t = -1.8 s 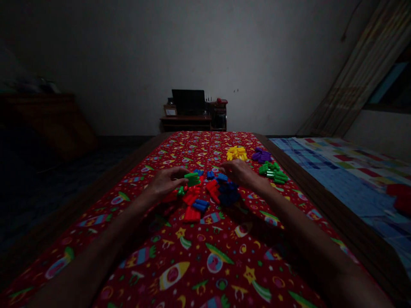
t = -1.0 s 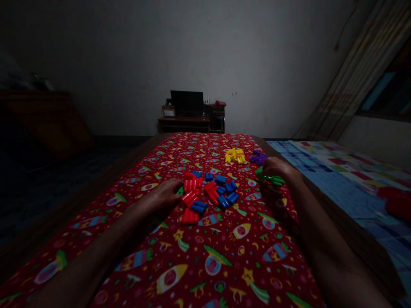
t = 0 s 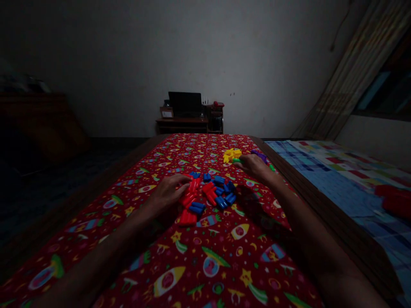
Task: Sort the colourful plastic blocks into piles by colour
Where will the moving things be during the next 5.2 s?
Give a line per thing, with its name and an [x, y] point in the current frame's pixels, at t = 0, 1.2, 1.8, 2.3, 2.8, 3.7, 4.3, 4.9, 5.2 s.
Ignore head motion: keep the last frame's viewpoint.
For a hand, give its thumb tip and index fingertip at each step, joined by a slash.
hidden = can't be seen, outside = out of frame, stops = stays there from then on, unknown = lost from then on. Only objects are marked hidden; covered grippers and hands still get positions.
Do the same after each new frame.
left hand: [189, 184]/[192, 183] [178, 182]/[182, 174] [180, 183]/[184, 183] [181, 184]/[184, 182] [181, 184]/[185, 182] [181, 176]/[187, 171] [214, 214]/[219, 207] [184, 185]/[186, 179] [175, 182]/[181, 175]
right hand: [236, 165]/[239, 168] [239, 178]/[240, 178] [258, 180]/[256, 181] [264, 172]/[260, 169] [262, 169]/[260, 169] [214, 177]/[207, 176] [222, 170]/[211, 172] [211, 178]/[201, 183] [211, 179]/[204, 181]

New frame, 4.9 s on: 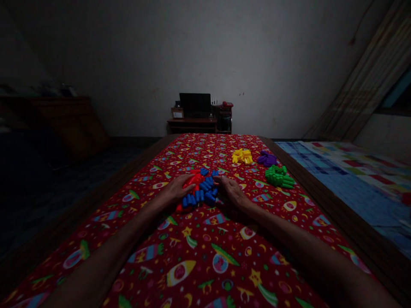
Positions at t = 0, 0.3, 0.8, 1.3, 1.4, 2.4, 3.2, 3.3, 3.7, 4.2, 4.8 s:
red plastic block: hidden [191, 186] [207, 185] [230, 171] [246, 170] stops
red plastic block: hidden hidden hidden hidden hidden hidden [184, 191] [184, 190] [203, 180] [238, 162] [244, 174]
left hand: [194, 183]/[196, 177] [186, 180]/[192, 173] [203, 187]/[204, 185] [197, 185]/[198, 181] [193, 188]/[194, 184] [189, 185]/[190, 184] [180, 188]/[181, 188] [181, 185]/[181, 184] [205, 182]/[201, 171] [197, 186]/[198, 182] [187, 182]/[190, 181]
right hand: [220, 177]/[210, 181] [220, 178]/[214, 180] [219, 183]/[215, 186] [233, 172]/[232, 173] [245, 171]/[244, 172] [243, 166]/[242, 169] [235, 174]/[230, 174] [231, 177]/[227, 178] [212, 188]/[208, 176] [238, 167]/[236, 164] [248, 168]/[245, 169]

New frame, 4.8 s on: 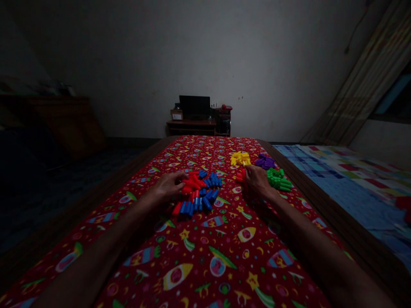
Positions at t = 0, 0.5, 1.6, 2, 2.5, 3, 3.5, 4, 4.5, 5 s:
red plastic block: [187, 189] [214, 182] [242, 182] [251, 182] stops
red plastic block: hidden hidden [197, 187] [200, 182] [218, 182] hidden hidden hidden hidden hidden
red plastic block: hidden hidden [195, 197] [195, 197] [195, 197] [198, 196] [192, 194] [203, 186] stops
left hand: [185, 184]/[189, 183] [206, 188]/[208, 183] [194, 190]/[201, 185] [201, 185]/[201, 182] [200, 187]/[201, 187] [198, 198]/[200, 196] [195, 192]/[192, 193] [203, 184]/[201, 185] stops
right hand: [246, 171]/[243, 172] [217, 184]/[218, 185] [242, 186]/[241, 185] [218, 189]/[213, 183] [233, 176]/[232, 178] [222, 192]/[218, 192] [240, 177]/[236, 178] [211, 192]/[208, 188] [207, 198]/[203, 182] [207, 195]/[203, 179]

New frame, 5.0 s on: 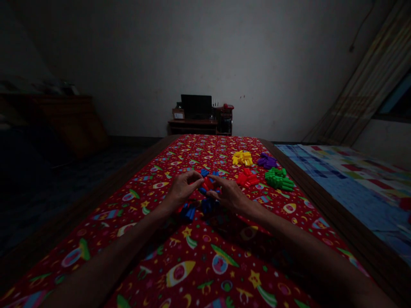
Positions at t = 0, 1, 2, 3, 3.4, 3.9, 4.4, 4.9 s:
red plastic block: [207, 184] [242, 176] hidden hidden hidden hidden hidden hidden
red plastic block: [179, 208] [179, 208] [183, 207] [212, 183] [230, 181] [231, 179] [232, 178] hidden
left hand: [205, 179]/[202, 181] [194, 178]/[194, 173] [184, 207]/[190, 199] [208, 186]/[210, 182] [206, 185]/[208, 184] [196, 182]/[199, 183] [192, 183]/[196, 184] [197, 177]/[198, 172]
right hand: [209, 193]/[205, 178] [244, 167]/[243, 171] [238, 173]/[237, 171] [219, 183]/[213, 179] [242, 169]/[240, 169] [225, 184]/[220, 181] [237, 179]/[237, 181] [220, 191]/[220, 191]

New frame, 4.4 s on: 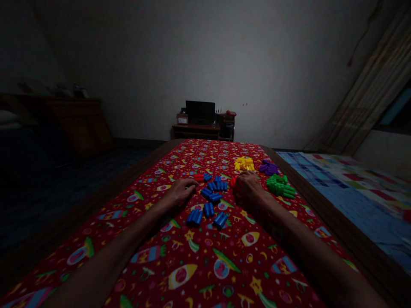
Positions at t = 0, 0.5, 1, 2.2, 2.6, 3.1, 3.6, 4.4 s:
red plastic block: [198, 178] [198, 177] hidden [236, 181] [235, 182] [235, 182] hidden hidden
blue plastic block: [221, 220] [221, 220] [221, 220] [221, 220] [220, 219] [219, 219] [218, 218] [270, 205]
left hand: [195, 187]/[199, 188] [200, 181]/[201, 176] [221, 183]/[218, 179] [224, 191]/[223, 186] [206, 179]/[207, 179] [203, 193]/[205, 190] [198, 190]/[201, 188] [199, 191]/[201, 189]
right hand: [239, 184]/[239, 186] [223, 195]/[223, 195] [221, 187]/[216, 179] [239, 176]/[235, 179] [200, 226]/[197, 206] [205, 216]/[199, 205] [217, 227]/[215, 212] [229, 220]/[225, 210]

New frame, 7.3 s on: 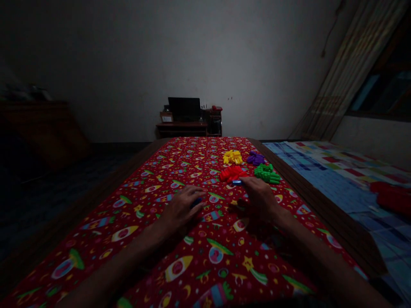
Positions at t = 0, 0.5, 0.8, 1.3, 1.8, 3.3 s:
blue plastic block: [237, 182] [251, 186] hidden hidden hidden hidden
blue plastic block: [198, 201] [198, 201] [202, 196] [228, 193] [246, 192] [249, 193]
blue plastic block: hidden hidden hidden hidden [189, 193] [261, 189]
left hand: [204, 204]/[207, 198] [198, 203]/[199, 197] [200, 198]/[203, 192] [209, 199]/[209, 196] [195, 196]/[196, 190] [188, 198]/[188, 194]
right hand: [245, 188]/[237, 185] [259, 188]/[251, 186] [240, 194]/[232, 189] [230, 199]/[225, 190] [247, 189]/[249, 193] [266, 185]/[261, 187]

